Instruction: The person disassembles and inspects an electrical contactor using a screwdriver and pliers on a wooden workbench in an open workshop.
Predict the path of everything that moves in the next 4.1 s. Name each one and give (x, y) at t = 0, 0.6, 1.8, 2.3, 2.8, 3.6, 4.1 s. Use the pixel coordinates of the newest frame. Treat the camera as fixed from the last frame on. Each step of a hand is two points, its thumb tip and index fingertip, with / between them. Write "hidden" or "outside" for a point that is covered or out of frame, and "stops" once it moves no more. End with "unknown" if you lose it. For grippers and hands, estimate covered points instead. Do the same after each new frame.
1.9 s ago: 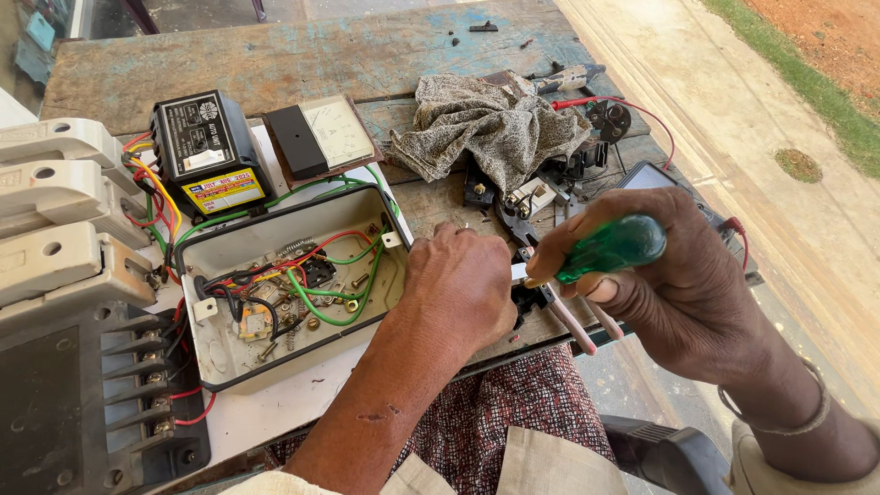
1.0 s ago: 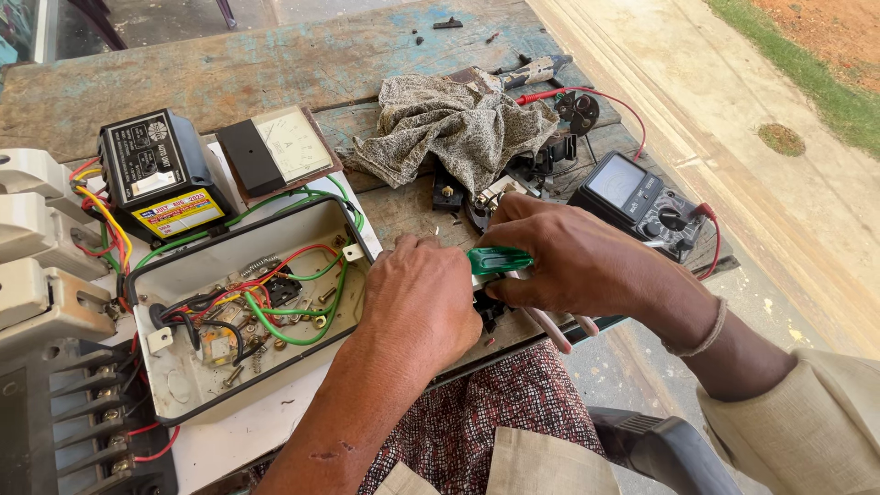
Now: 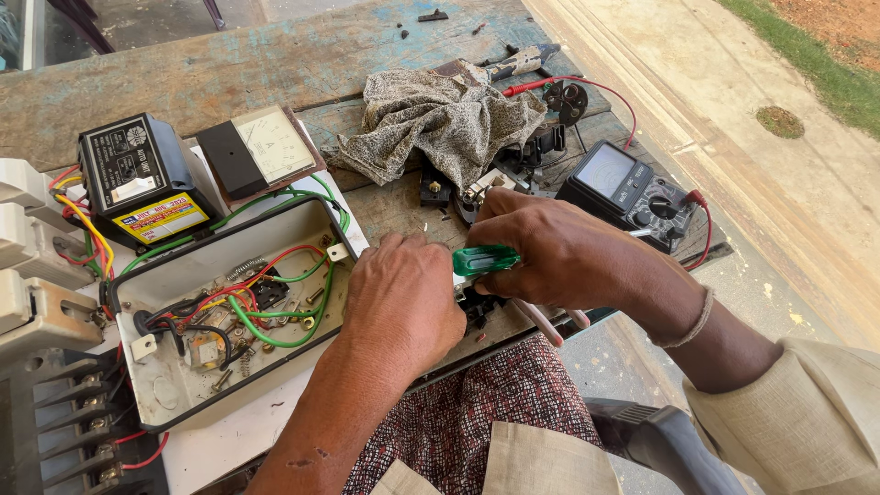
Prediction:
green-handled screwdriver: (506, 257) (614, 183) (528, 243) (543, 218) (540, 149) (457, 160) (441, 159)
right hand: (479, 293)/(482, 265) (648, 110)/(634, 169) (507, 265)/(521, 284) (521, 215)/(523, 253) (560, 57)/(536, 144) (426, 87)/(439, 142) (398, 99)/(415, 150)

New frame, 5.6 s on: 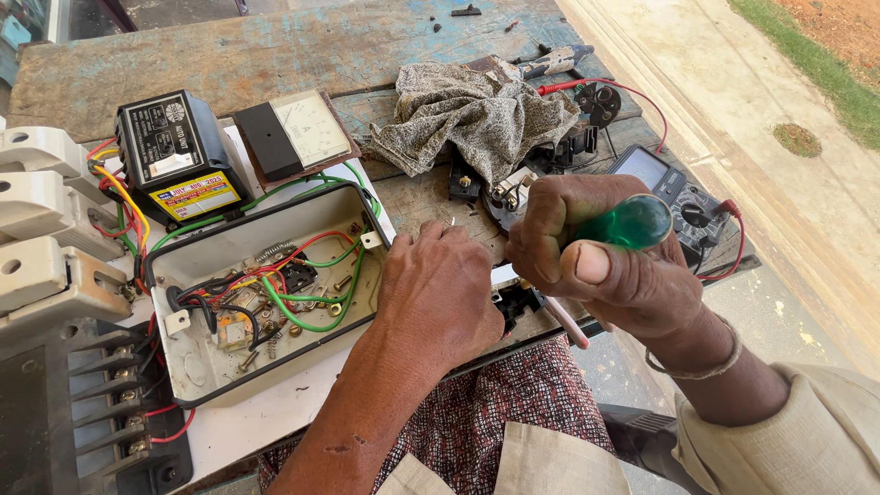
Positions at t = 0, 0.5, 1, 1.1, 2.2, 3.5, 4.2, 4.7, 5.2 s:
green-handled screwdriver: (602, 230) (604, 227) (545, 262) (533, 264) (532, 269) (560, 250) (702, 201) (632, 232) (657, 249)
left hand: (478, 305)/(473, 287) (481, 309)/(475, 288) (489, 317)/(469, 286) (483, 309)/(470, 278) (487, 305)/(470, 266) (481, 309)/(462, 272) (484, 309)/(467, 273) (481, 306)/(468, 272) (477, 287)/(472, 273)
right hand: (589, 257)/(569, 279) (628, 199)/(572, 240) (509, 304)/(488, 262) (518, 299)/(498, 271) (513, 290)/(488, 250) (506, 297)/(501, 268) (787, 132)/(708, 223) (628, 213)/(596, 266) (639, 245)/(603, 291)

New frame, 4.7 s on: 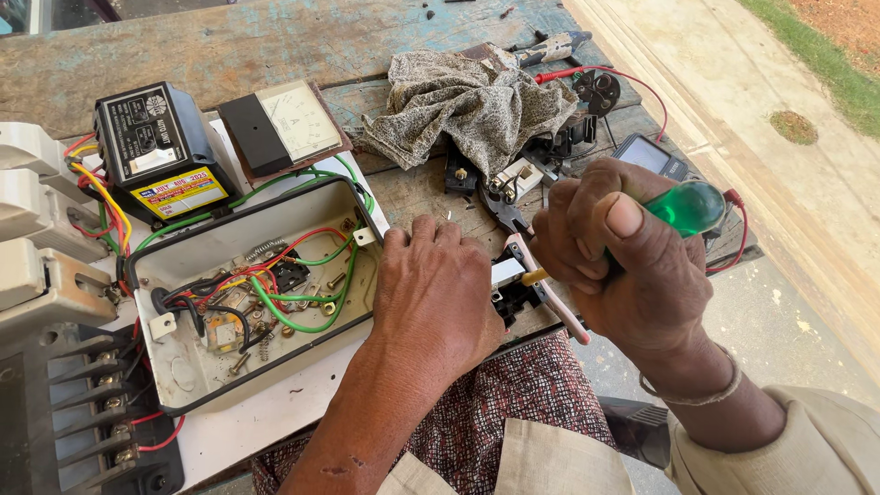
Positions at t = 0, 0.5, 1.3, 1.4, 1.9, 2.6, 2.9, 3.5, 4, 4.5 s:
green-handled screwdriver: (639, 231) (666, 250) (618, 271) (616, 270) (652, 260) (551, 268) (547, 271) (543, 266) (541, 273) (568, 273)
black contactor block with metal strip: (505, 282) (506, 282) (505, 283) (505, 284) (508, 283) (500, 298) (498, 300) (487, 296) (486, 304) (502, 300)
left hand: (478, 305)/(465, 270) (475, 285)/(470, 271) (470, 292)/(470, 275) (476, 291)/(474, 273) (480, 314)/(471, 281) (475, 314)/(467, 276) (473, 310)/(466, 270) (461, 301)/(464, 284) (474, 354)/(454, 277) (496, 346)/(479, 287)
right hand: (637, 212)/(600, 267) (648, 246)/(608, 293) (618, 302)/(582, 314) (606, 302)/(570, 310) (688, 265)/(613, 291) (521, 294)/(502, 265) (530, 298)/(499, 263) (519, 294)/(501, 264) (517, 303)/(500, 265) (534, 303)/(514, 259)

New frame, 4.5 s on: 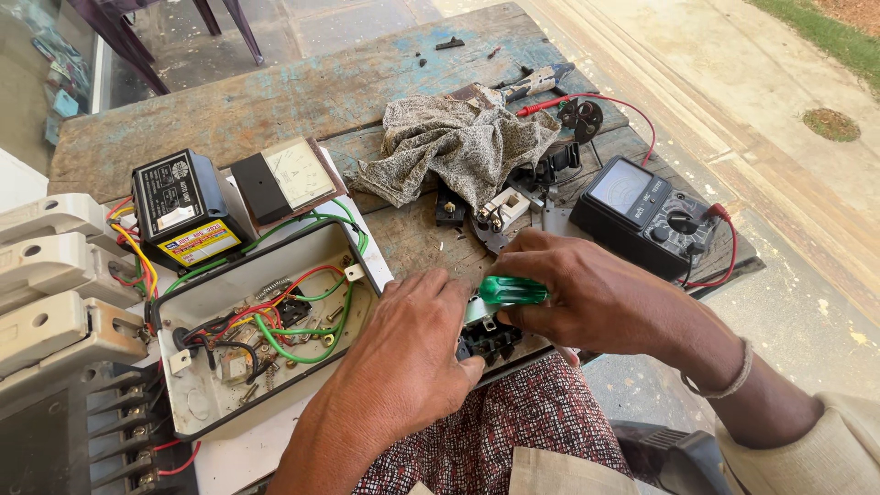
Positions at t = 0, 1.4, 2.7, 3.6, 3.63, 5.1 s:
green-handled screwdriver: (533, 290) (595, 479) outside (610, 417) (599, 395) (445, 299)
black contactor block with metal strip: (478, 319) outside outside outside outside (76, 370)
left hand: (475, 362)/(457, 309) outside/(420, 470) outside outside/(422, 461) outside/(419, 457) outside/(61, 357)
right hand: (503, 320)/(485, 281) outside/(521, 448) outside/(514, 476) (590, 359)/(546, 343) (576, 334)/(534, 329) (236, 323)/(214, 316)

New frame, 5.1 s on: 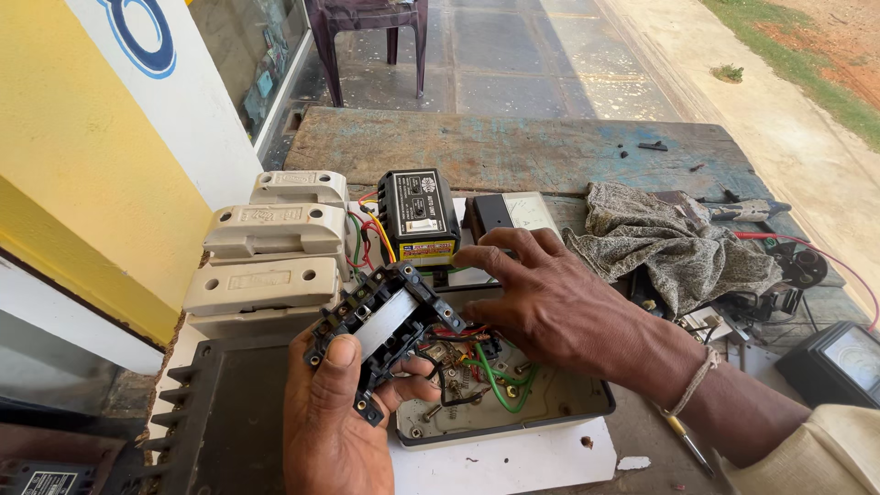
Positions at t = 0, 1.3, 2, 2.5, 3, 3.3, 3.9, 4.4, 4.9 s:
black contactor block with metal strip: (384, 326) (404, 332) (407, 336) (567, 414) outside outside outside outside outside
small metal coil spring: hidden hidden (539, 286) (683, 447) outside outside outside outside outside
left hand: (336, 336)/(355, 308) (370, 347)/(371, 309) (366, 345)/(378, 309) (542, 454)/(513, 364) outside/(613, 493) outside outside outside outside
right hand: (488, 332)/(468, 319) (490, 325)/(486, 318) (547, 308)/(536, 280) (711, 454)/(679, 431) outside outside outside outside outside

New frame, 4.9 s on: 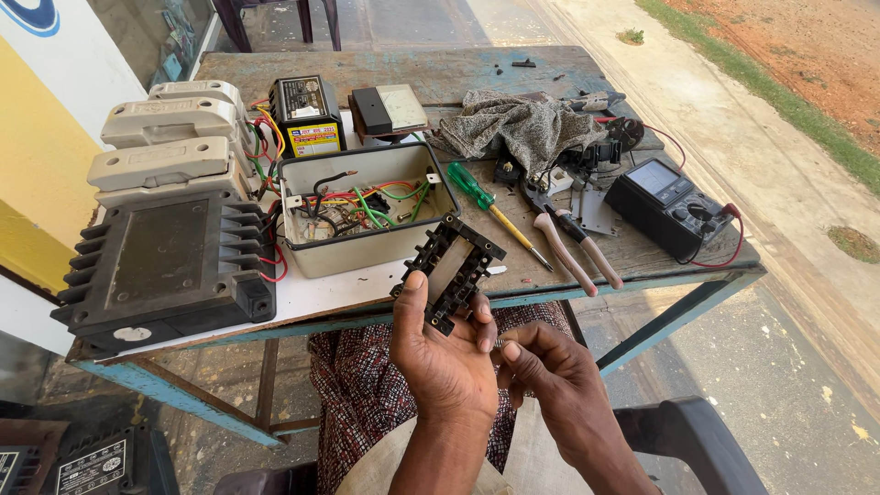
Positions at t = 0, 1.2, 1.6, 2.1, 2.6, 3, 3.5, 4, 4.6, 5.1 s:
small metal coil spring: (499, 345) (507, 349) (500, 352) (501, 348) (502, 346) (502, 350) (495, 345) (499, 350) (495, 350) (534, 328)
left hand: (409, 277)/(440, 271) (413, 281)/(445, 276) (413, 281)/(444, 276) (411, 280)/(443, 275) (410, 280)/(444, 275) (410, 278)/(442, 273) (405, 278)/(436, 273) (407, 282)/(438, 274) (409, 280)/(441, 274) (427, 272)/(451, 267)
right hand: (508, 346)/(497, 354) (522, 337)/(493, 370) (500, 355)/(503, 353) (514, 346)/(500, 362) (514, 345)/(494, 354) (502, 354)/(502, 347) (510, 349)/(500, 354) (503, 355)/(497, 347) (499, 350)/(490, 359) (551, 331)/(542, 334)

